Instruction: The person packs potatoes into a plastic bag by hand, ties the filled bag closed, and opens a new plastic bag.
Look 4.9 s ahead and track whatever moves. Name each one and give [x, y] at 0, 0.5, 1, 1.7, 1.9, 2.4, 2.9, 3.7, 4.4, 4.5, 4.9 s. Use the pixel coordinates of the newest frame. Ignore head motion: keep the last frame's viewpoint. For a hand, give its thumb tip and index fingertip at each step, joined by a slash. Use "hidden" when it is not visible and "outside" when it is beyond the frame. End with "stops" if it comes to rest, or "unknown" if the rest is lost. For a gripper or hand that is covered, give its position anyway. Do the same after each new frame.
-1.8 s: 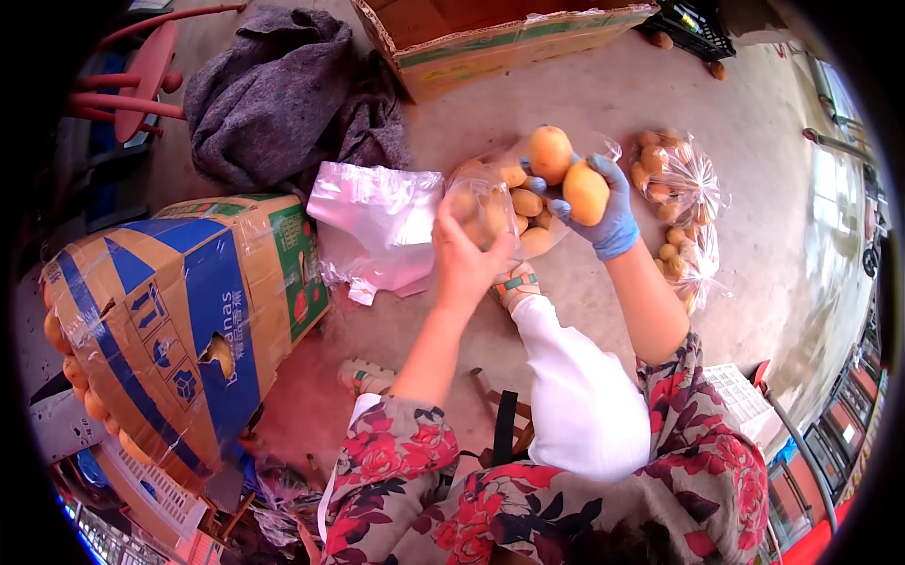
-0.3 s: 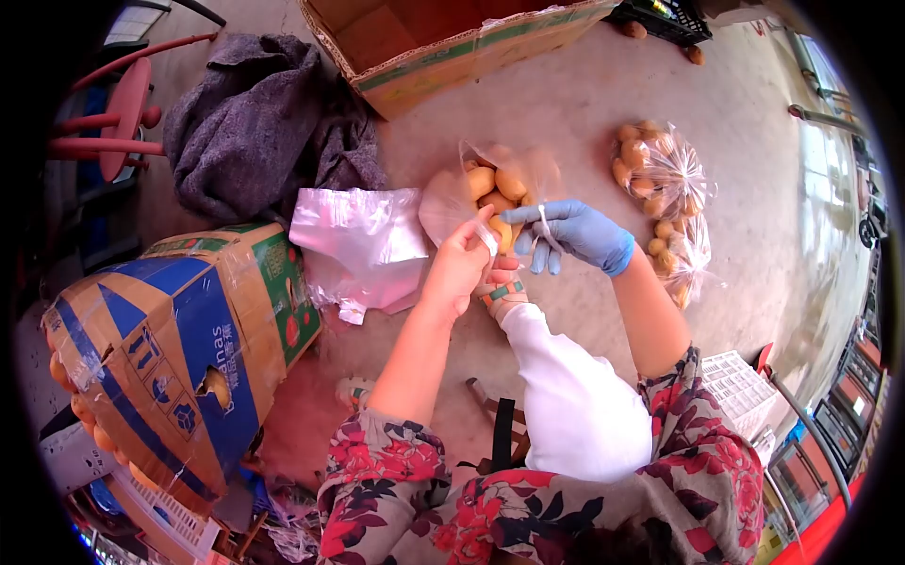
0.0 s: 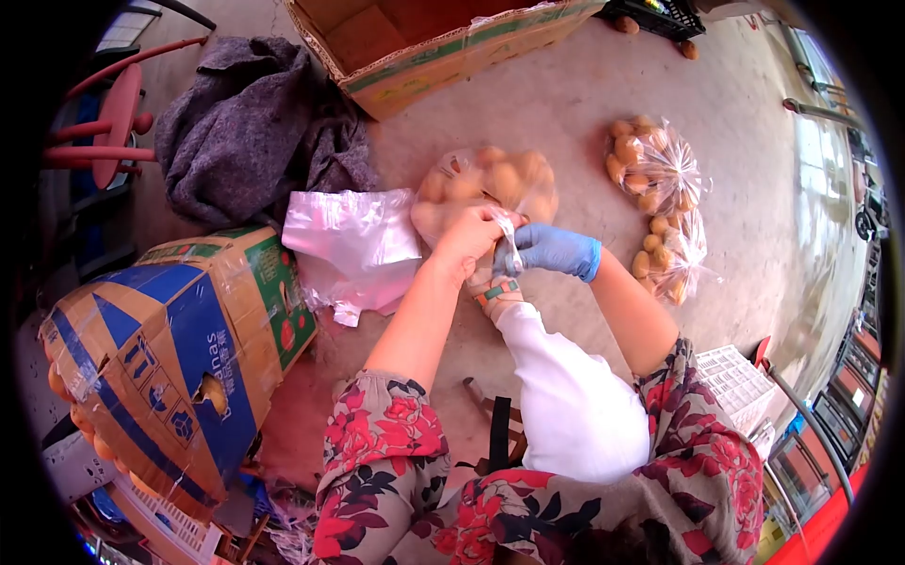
clear plastic bag of potatoes: [484, 198] [480, 203] [482, 203] [483, 204] [482, 200] [490, 197] [519, 157] [556, 107] stops
stack of empty plastic bags: [351, 250] [351, 250] [351, 250] [351, 250] [351, 250] [351, 250] [351, 250] [351, 250] [344, 249] [340, 258] [297, 300]
left hand: [518, 217]/[520, 229] [430, 216]/[436, 229] [433, 222]/[441, 217] [455, 236]/[454, 242] [485, 226]/[481, 231] [513, 261]/[500, 223] [499, 217]/[477, 194] [481, 232]/[482, 225] [343, 292]/[339, 290] [342, 293]/[342, 290] [318, 325]/[322, 313]
right hand: [504, 263]/[502, 267] [518, 208]/[526, 216] [541, 184]/[539, 189] [556, 188]/[551, 198] [524, 202]/[516, 209] [513, 221]/[509, 232] [594, 114]/[596, 136] [567, 150]/[576, 127] [346, 254]/[347, 226] [353, 255]/[357, 238] [335, 366]/[330, 360]

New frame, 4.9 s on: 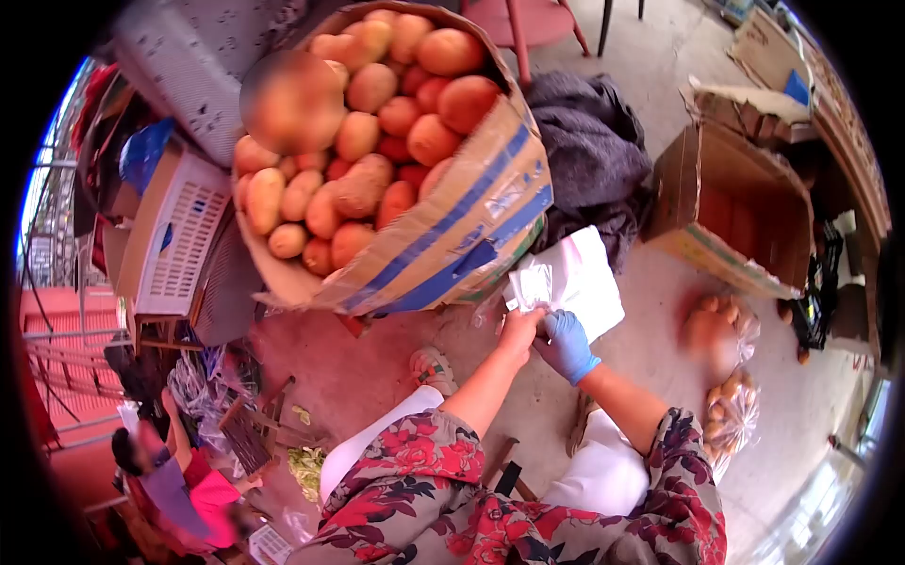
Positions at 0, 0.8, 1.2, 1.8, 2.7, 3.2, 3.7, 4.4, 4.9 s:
stack of empty plastic bags: [568, 282] [549, 346] [593, 377] [634, 324] [621, 347] stops
single clear plastic bag: hidden [491, 381] [372, 393] [359, 406] [364, 358] [328, 408] [333, 388] [320, 390] [299, 392]
blue-striped cardboard box of potatoes: [389, 162] [389, 162] [389, 162] [389, 162] [363, 150] [396, 193] [400, 194] [380, 205] [398, 234]
left hand: [543, 307]/[545, 303] [473, 487]/[496, 486] [279, 410]/[300, 395] [316, 368]/[324, 353] [327, 308]/[332, 303] [315, 377]/[314, 372] [306, 358]/[307, 346] [296, 367]/[303, 364] [273, 371]/[280, 365]
right hand: [534, 340]/[542, 333] [549, 390]/[549, 367] [571, 322]/[580, 320] [624, 302]/[638, 292] [410, 286]/[437, 258] [385, 404]/[415, 396] [375, 368]/[400, 351] [431, 411]/[449, 412] [384, 453]/[407, 454]

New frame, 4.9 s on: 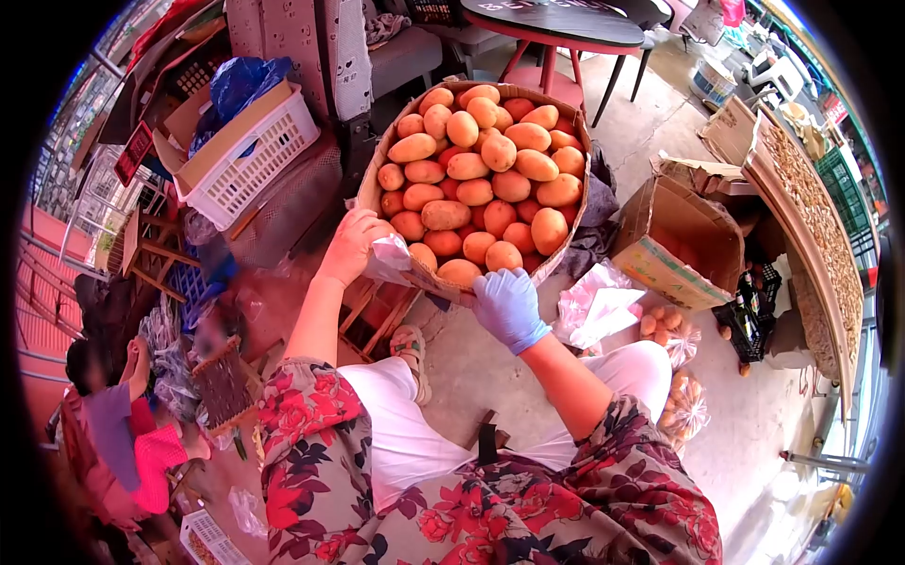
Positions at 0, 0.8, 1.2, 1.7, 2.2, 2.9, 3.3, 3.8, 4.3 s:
single clear plastic bag: [392, 260] [425, 329] [432, 356] [482, 384] [434, 351] [480, 400] [434, 379] [376, 424] [280, 379]
wooden folding stool with woven seat: [375, 316] [375, 316] [375, 316] [375, 316] [375, 316] [375, 316] [375, 316] [375, 316] [334, 307]
left hand: [376, 240]/[389, 234] [405, 304]/[409, 285] [364, 323]/[360, 316] [477, 360]/[464, 334] [356, 321]/[364, 320] [463, 370]/[463, 371] [353, 367]/[358, 371] [344, 394]/[342, 384] [264, 380]/[265, 373]
right hand: [462, 299]/[484, 294] [439, 356]/[459, 291] [494, 336]/[493, 336] [500, 338]/[495, 329] [532, 355]/[495, 363] [487, 362]/[486, 367] [506, 341]/[496, 341] [352, 381]/[352, 388] [351, 358]/[358, 345]

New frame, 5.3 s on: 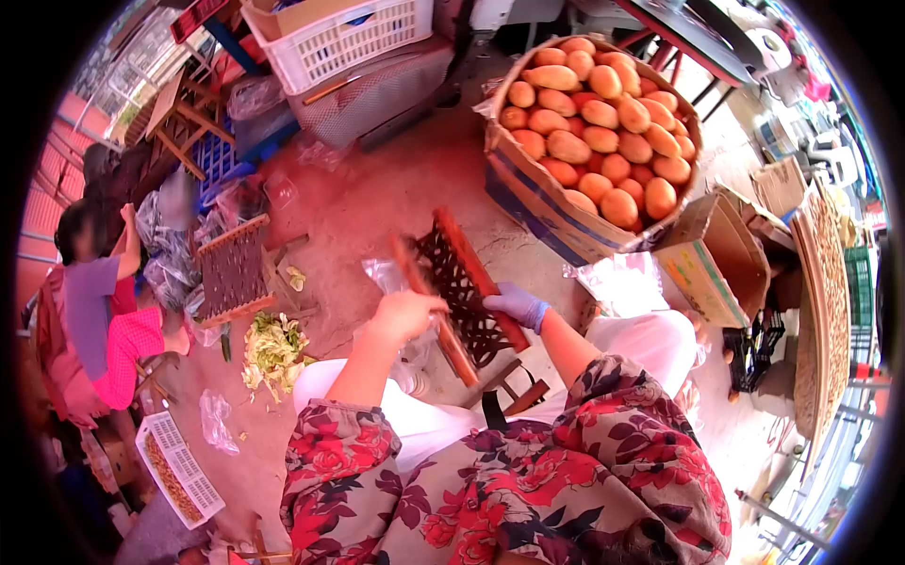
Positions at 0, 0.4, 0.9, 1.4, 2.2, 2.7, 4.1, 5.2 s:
single clear plastic bag: [400, 318] [411, 349] [492, 344] [504, 315] [495, 316] [519, 312] [640, 318] [593, 325]
wooden folding stool with woven seat: [460, 294] [480, 311] [509, 312] stops
left hand: [432, 322]/[444, 307] [453, 366]/[459, 349] [479, 268]/[480, 269] [436, 292]/[423, 276] [489, 371]/[496, 369] [469, 300]/[435, 256] [620, 334]/[625, 299] [551, 373]/[539, 371]
right hand: [485, 304]/[484, 305] [532, 288]/[540, 280] [610, 342]/[598, 328] [551, 329]/[554, 299] [526, 265]/[524, 262] [589, 282]/[589, 277] [621, 350]/[634, 331] [605, 335]/[605, 328]

